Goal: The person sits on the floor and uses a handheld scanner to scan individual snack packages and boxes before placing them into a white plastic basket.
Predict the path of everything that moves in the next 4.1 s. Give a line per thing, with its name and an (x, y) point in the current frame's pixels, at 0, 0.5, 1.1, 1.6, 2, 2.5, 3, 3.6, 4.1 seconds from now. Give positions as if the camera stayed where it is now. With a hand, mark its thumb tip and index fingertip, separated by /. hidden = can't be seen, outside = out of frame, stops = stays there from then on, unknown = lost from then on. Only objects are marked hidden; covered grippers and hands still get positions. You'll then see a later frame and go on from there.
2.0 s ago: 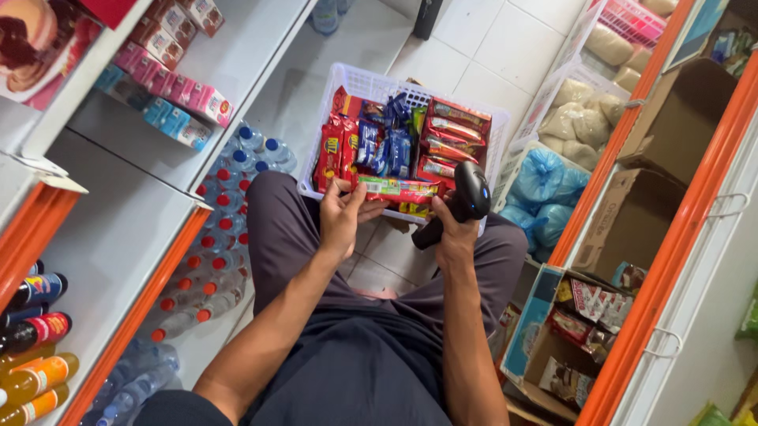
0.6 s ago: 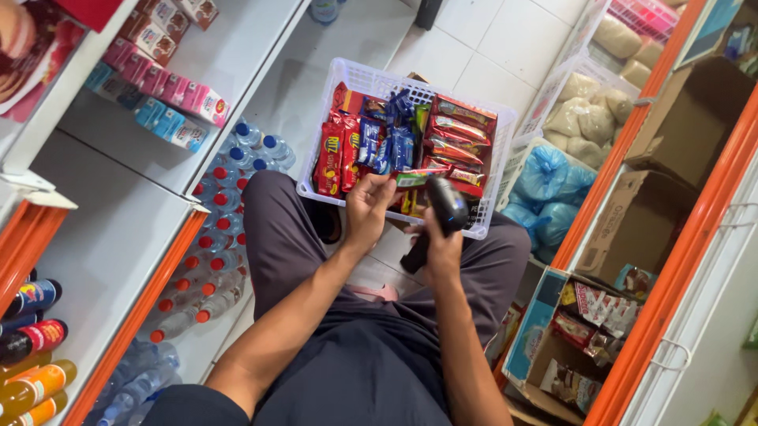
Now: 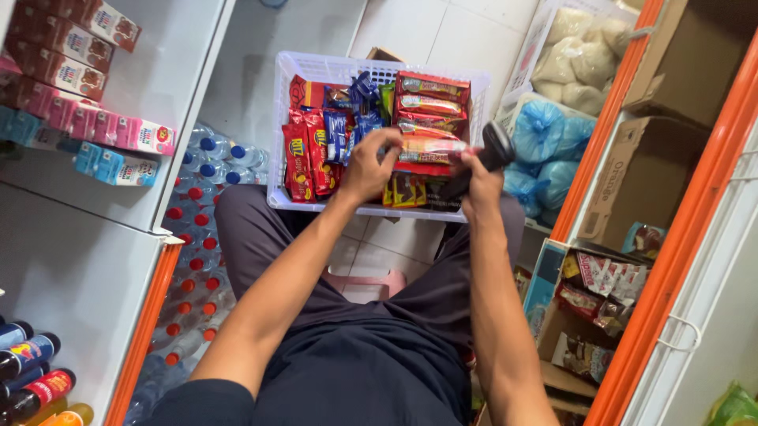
black handheld barcode scanner: (488, 154) (480, 134) (472, 139) (411, 174) (380, 159) (409, 170) (409, 189) (342, 215) (200, 255)
red Beng-Beng snack bar: (431, 146) (433, 128) outside stops
red Beng-Beng display box: (431, 122) (430, 125) (423, 131) (346, 165) (311, 148) (341, 141) (334, 170) (234, 226) (59, 343)
left hand: (398, 148)/(399, 139) (413, 156)/(407, 128) (389, 159)/(376, 132) (295, 213)/(296, 166) (260, 209)/(260, 158) (297, 197)/(295, 151) (307, 190)/(292, 168) (181, 298)/(154, 255) outside
right hand: (465, 153)/(475, 148) (458, 146)/(474, 141) (452, 157)/(460, 150) (390, 190)/(395, 179) (355, 179)/(361, 168) (379, 195)/(385, 172) (379, 217)/(389, 194) (319, 251)/(318, 209) (202, 305)/(175, 247)

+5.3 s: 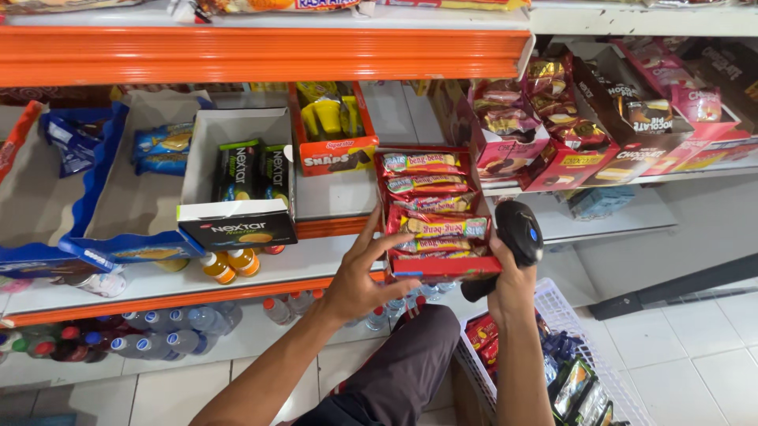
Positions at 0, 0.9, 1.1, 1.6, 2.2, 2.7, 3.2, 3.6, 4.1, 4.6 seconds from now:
black handheld barcode scanner: (516, 235) (521, 272) (518, 255) (482, 265) (426, 258) (431, 257) (431, 256) (435, 252) (403, 204) (400, 187)
red Beng-Beng display box: (434, 213) (432, 211) (426, 206) (420, 201) (425, 197) (429, 195) (432, 194) (432, 189) (414, 148) (409, 130)
orange Snaps display box: (333, 127) (333, 127) (333, 127) (333, 127) (333, 127) (333, 127) (327, 105) (330, 109) (320, 113) (319, 120)
left hand: (416, 286)/(409, 234) (397, 279)/(393, 244) (400, 275)/(390, 242) (406, 256)/(387, 225) (405, 256)/(388, 219) (371, 219)/(371, 186) (369, 150)/(352, 121) (354, 140)/(347, 133) (360, 159)/(349, 135) (357, 162)/(351, 152)
right hand: (493, 242)/(507, 219) (478, 270)/(504, 251) (480, 258)/(495, 233) (453, 248)/(484, 238) (416, 268)/(445, 232) (426, 257)/(444, 237) (422, 255)/(450, 239) (417, 249)/(450, 236) (409, 210)/(422, 182) (409, 200)/(419, 164)

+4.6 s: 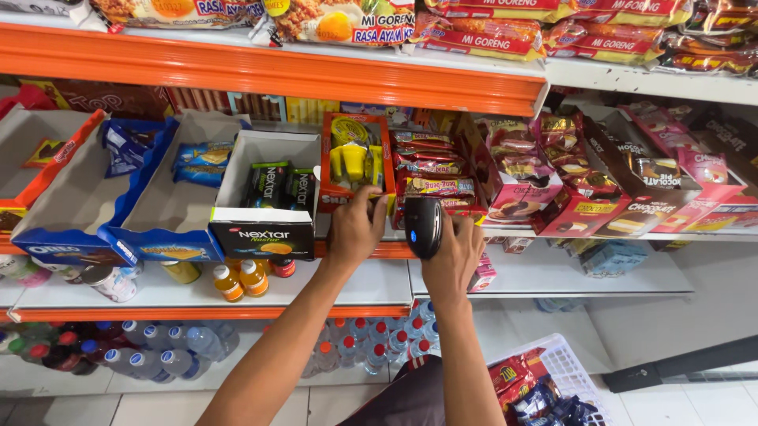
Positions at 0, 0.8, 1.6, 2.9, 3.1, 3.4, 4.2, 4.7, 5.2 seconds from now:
black handheld barcode scanner: (423, 226) (304, 248) (449, 402) (588, 382) (564, 354) outside outside outside outside
black and white Nextar display box: (269, 194) (256, 196) (346, 303) (569, 343) (570, 328) (598, 331) stops
green and black Nextar packet: hidden hidden hidden hidden (601, 389) (601, 389) (592, 386) outside outside
left hand: (384, 200)/(380, 191) (259, 252)/(246, 221) (342, 399)/(310, 389) (516, 360)/(505, 347) (509, 344)/(505, 335) (542, 414)/(545, 406) (568, 411)/(567, 407) (547, 410)/(544, 410) outside
right hand: (430, 238)/(442, 206) (311, 264)/(300, 224) (406, 400)/(419, 371) (565, 371)/(573, 377) (546, 353)/(556, 356) (606, 425)/(602, 425) outside outside outside

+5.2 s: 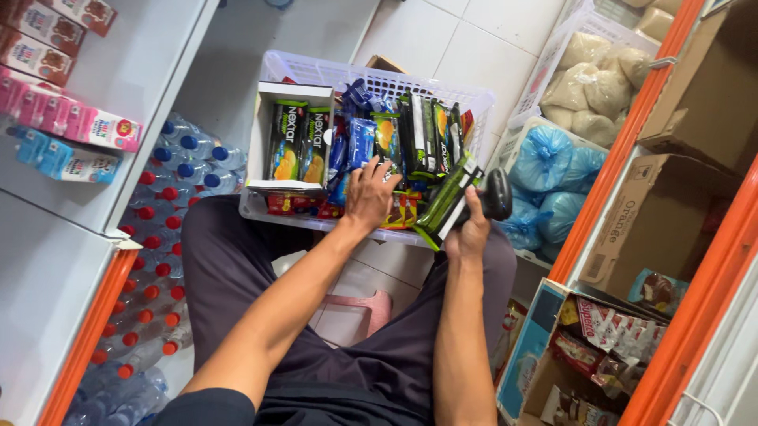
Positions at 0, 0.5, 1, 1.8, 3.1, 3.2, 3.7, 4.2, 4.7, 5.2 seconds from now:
black handheld barcode scanner: (494, 195) (464, 186) (451, 190) (447, 192) (439, 180) (422, 191) (395, 183) (413, 175) (435, 176) (397, 176)
green and black Nextar packet: (449, 201) (417, 203) (408, 211) (391, 217) (382, 208) (376, 200) (379, 194) (381, 189) (398, 182) (365, 186)
green and black Nextar packet: (387, 144) (371, 188) (383, 202) (365, 209) (348, 209) (342, 210) (354, 238) (340, 196) (344, 160) (318, 153)
left hand: (392, 192)/(398, 174) (339, 208)/(340, 206) (345, 239)/(340, 203) (386, 231)/(378, 200) (380, 229)/(367, 200) (374, 228)/(360, 199) (323, 228)/(348, 211) (326, 179)/(346, 175) (327, 162)/(350, 152) (332, 183)/(342, 151)
right hand: (471, 191)/(473, 189) (435, 189)/(435, 176) (422, 196)/(417, 182) (446, 209)/(454, 189) (425, 190)/(425, 182) (413, 198)/(406, 190) (386, 219)/(381, 197) (389, 201)/(392, 187) (402, 196)/(417, 178) (369, 201)/(382, 192)

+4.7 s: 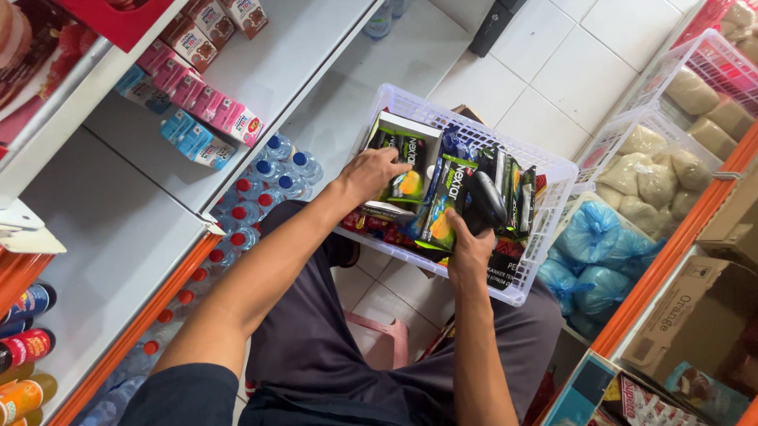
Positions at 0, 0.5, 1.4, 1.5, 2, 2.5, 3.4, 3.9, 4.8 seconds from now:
black handheld barcode scanner: (484, 202) (450, 195) (435, 189) (436, 189) (463, 207) (501, 232) (460, 253) (442, 259) (442, 226)
green and black Nextar packet: (448, 201) (417, 198) (406, 176) (409, 169) (392, 168) stops
green and black Nextar packet: (409, 169) (386, 159) (373, 152) stops
green and black Nextar packet: (495, 173) (495, 173) (495, 173) (495, 173) (495, 173) (514, 150) (463, 197) (449, 200) (379, 178)
left hand: (387, 170)/(409, 167) (384, 191)/(400, 166) (405, 206)/(401, 182) (406, 199)/(403, 173) (441, 203)/(441, 192) (478, 189)/(460, 173) (418, 219)/(424, 196) (417, 216)/(423, 191) (369, 198)/(374, 178)
right hand: (451, 213)/(466, 202) (420, 211)/(432, 207) (411, 206)/(426, 188) (411, 204)/(427, 192) (444, 212)/(447, 208) (492, 227)/(492, 226) (451, 262)/(463, 251) (443, 269)/(455, 254) (423, 235)/(424, 235)

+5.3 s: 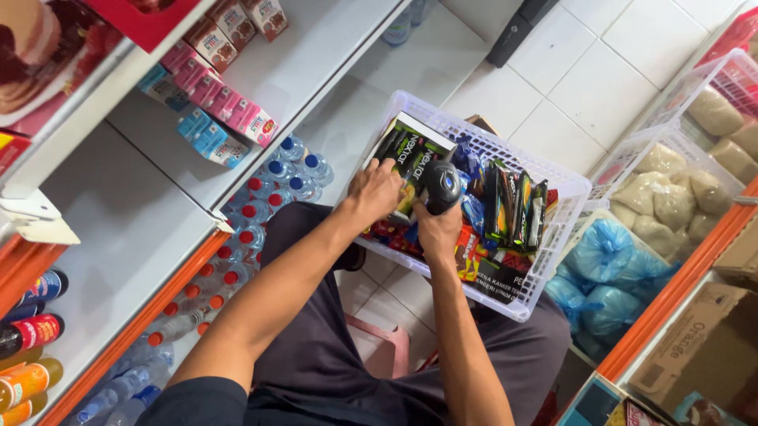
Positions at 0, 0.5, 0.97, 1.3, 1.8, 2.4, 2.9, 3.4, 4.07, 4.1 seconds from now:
black handheld barcode scanner: (439, 186) (442, 196) (509, 227) (530, 243) (529, 239) (513, 235) (503, 244) stops
green and black Nextar packet: (403, 160) (408, 164) (399, 144) stops
green and black Nextar packet: (497, 201) (497, 201) (497, 201) (513, 188) (484, 192) (470, 219) (454, 210) (444, 219) stops
left hand: (405, 192)/(399, 187) (412, 198)/(409, 180) (484, 215)/(483, 205) (517, 213)/(501, 207) (471, 213)/(472, 201) (477, 233)/(482, 235) (451, 226)/(458, 205) (436, 235)/(447, 214) (430, 236)/(440, 214) (430, 236)/(441, 214)
right hand: (417, 201)/(434, 187) (422, 208)/(431, 200) (491, 227)/(492, 225) (514, 240)/(516, 236) (510, 234)/(513, 231) (480, 236)/(495, 227) (488, 245)/(505, 242) (485, 247)/(501, 240) (480, 248)/(495, 236) (480, 247)/(496, 234)

